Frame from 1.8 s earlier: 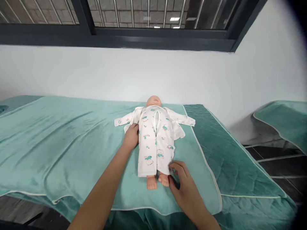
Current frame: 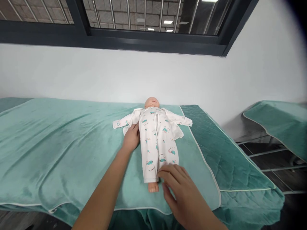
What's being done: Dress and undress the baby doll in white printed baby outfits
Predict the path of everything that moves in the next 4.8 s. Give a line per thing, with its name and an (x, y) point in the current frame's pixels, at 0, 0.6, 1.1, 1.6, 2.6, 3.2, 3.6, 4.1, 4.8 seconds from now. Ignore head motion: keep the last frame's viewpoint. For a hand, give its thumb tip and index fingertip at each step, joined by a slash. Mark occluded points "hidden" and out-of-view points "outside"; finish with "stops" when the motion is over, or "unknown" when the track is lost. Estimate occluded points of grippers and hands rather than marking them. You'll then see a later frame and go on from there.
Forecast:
white printed baby pants: (158, 143) (158, 144) (158, 144) (160, 143) (160, 134) (158, 138) (157, 140) (156, 141) (154, 144)
left hand: (139, 131)/(143, 124) (138, 132)/(142, 133) (139, 133)/(143, 134) (143, 138)/(145, 139) unknown
right hand: (167, 184)/(157, 179) (177, 181)/(172, 180) (184, 179)/(178, 180) (171, 138)/(168, 138) (163, 143)/(161, 140) (162, 147)/(161, 142) (164, 148)/(162, 144) (166, 148)/(165, 147) (172, 147)/(169, 150)

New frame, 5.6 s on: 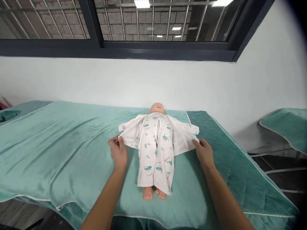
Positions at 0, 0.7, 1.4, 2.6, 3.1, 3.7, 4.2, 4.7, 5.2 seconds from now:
white printed baby shirt: (157, 128) (156, 129) (156, 131) (158, 135) stops
left hand: (120, 137)/(118, 139) (124, 143)/(124, 136) (142, 137)/(147, 136) (156, 112)/(157, 113) (157, 113)/(156, 114) (157, 115)/(156, 112) (157, 115)/(156, 112) (155, 114)/(160, 114) (154, 114)/(159, 114)
right hand: (193, 140)/(194, 145) (164, 152)/(164, 153) (170, 137)/(169, 139) (161, 112)/(159, 113) (158, 114)/(158, 114) (158, 116)/(157, 116) (161, 115)/(160, 116) (161, 117)/(159, 117) (160, 114)/(159, 116)

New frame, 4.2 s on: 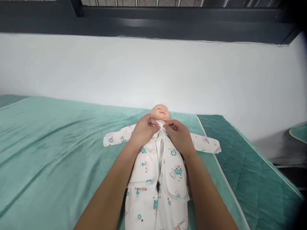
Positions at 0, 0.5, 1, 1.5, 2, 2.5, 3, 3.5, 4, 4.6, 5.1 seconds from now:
left hand: (161, 127)/(159, 120) (159, 125)/(165, 125) (156, 125)/(164, 124) (156, 125)/(163, 127) (150, 128)/(154, 128) (157, 138)/(155, 139) (164, 137)/(162, 141) (161, 138)/(161, 141) (163, 139)/(160, 139) (161, 139)/(159, 138) (159, 139)/(159, 138)
right hand: (167, 126)/(165, 128) (167, 129)/(164, 130) (166, 125)/(164, 128) (167, 123)/(164, 128) (167, 129)/(164, 126) (164, 137)/(170, 141) (168, 140)/(169, 145) (167, 140)/(166, 141) (164, 145)/(162, 140) (162, 149)/(163, 136) (167, 142)/(164, 141)

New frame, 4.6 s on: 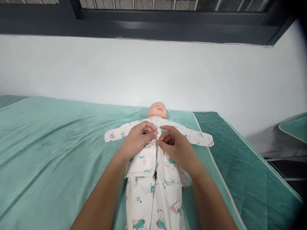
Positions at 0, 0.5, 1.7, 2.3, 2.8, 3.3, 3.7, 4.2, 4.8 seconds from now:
left hand: (158, 132)/(156, 132) (156, 133)/(156, 131) (158, 150)/(154, 153) (162, 149)/(159, 150) (160, 149)/(157, 146) (160, 150)/(157, 147) (163, 151)/(158, 146) (161, 151)/(157, 148) (159, 151)/(155, 151)
right hand: (158, 141)/(159, 130) (163, 135)/(160, 134) (161, 150)/(165, 156) (162, 147)/(164, 152) (161, 146)/(163, 154) (160, 143)/(162, 153) (162, 141)/(163, 150) (161, 142)/(162, 150) (159, 157)/(159, 153)

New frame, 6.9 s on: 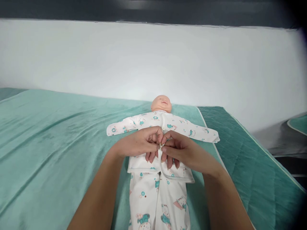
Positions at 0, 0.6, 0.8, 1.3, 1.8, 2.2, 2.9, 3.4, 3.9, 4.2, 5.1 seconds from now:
left hand: (160, 150)/(161, 145) (160, 148)/(162, 144) (163, 148)/(162, 143) (162, 147)/(161, 143) (159, 151)/(160, 144) (161, 148)/(160, 146) (130, 121)/(132, 118) (111, 136)/(110, 125) (104, 130)/(108, 123) (103, 130)/(109, 122) (102, 145)/(106, 131)
right hand: (162, 147)/(162, 147) (162, 147)/(162, 146) (161, 147)/(162, 145) (163, 151)/(161, 145) (164, 146)/(162, 145) (166, 144)/(164, 143) (189, 125)/(190, 123) (213, 143)/(215, 132) (210, 143)/(211, 134) (213, 142)/(212, 135) (201, 217)/(200, 198)

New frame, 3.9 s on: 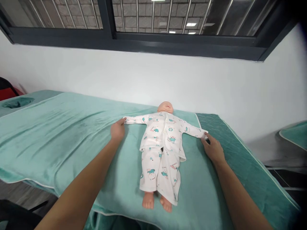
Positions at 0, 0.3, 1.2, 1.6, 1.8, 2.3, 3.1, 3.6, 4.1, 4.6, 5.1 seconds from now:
left hand: (123, 122)/(125, 118) (122, 122)/(126, 117) (122, 131)/(126, 122) (141, 189)/(143, 182) (143, 186)/(145, 182) (136, 194)/(138, 191) (158, 194)/(165, 189) (153, 203)/(158, 200) (141, 205)/(140, 188) (138, 194)/(139, 189) (135, 198)/(137, 194)
right hand: (202, 138)/(204, 133) (204, 138)/(205, 133) (188, 176)/(188, 165) (177, 206)/(178, 193) (174, 200)/(172, 193) (181, 207)/(180, 204) (175, 200)/(173, 198) (180, 213)/(176, 205) (177, 220)/(178, 214) (158, 195)/(153, 189) (163, 203)/(156, 198)

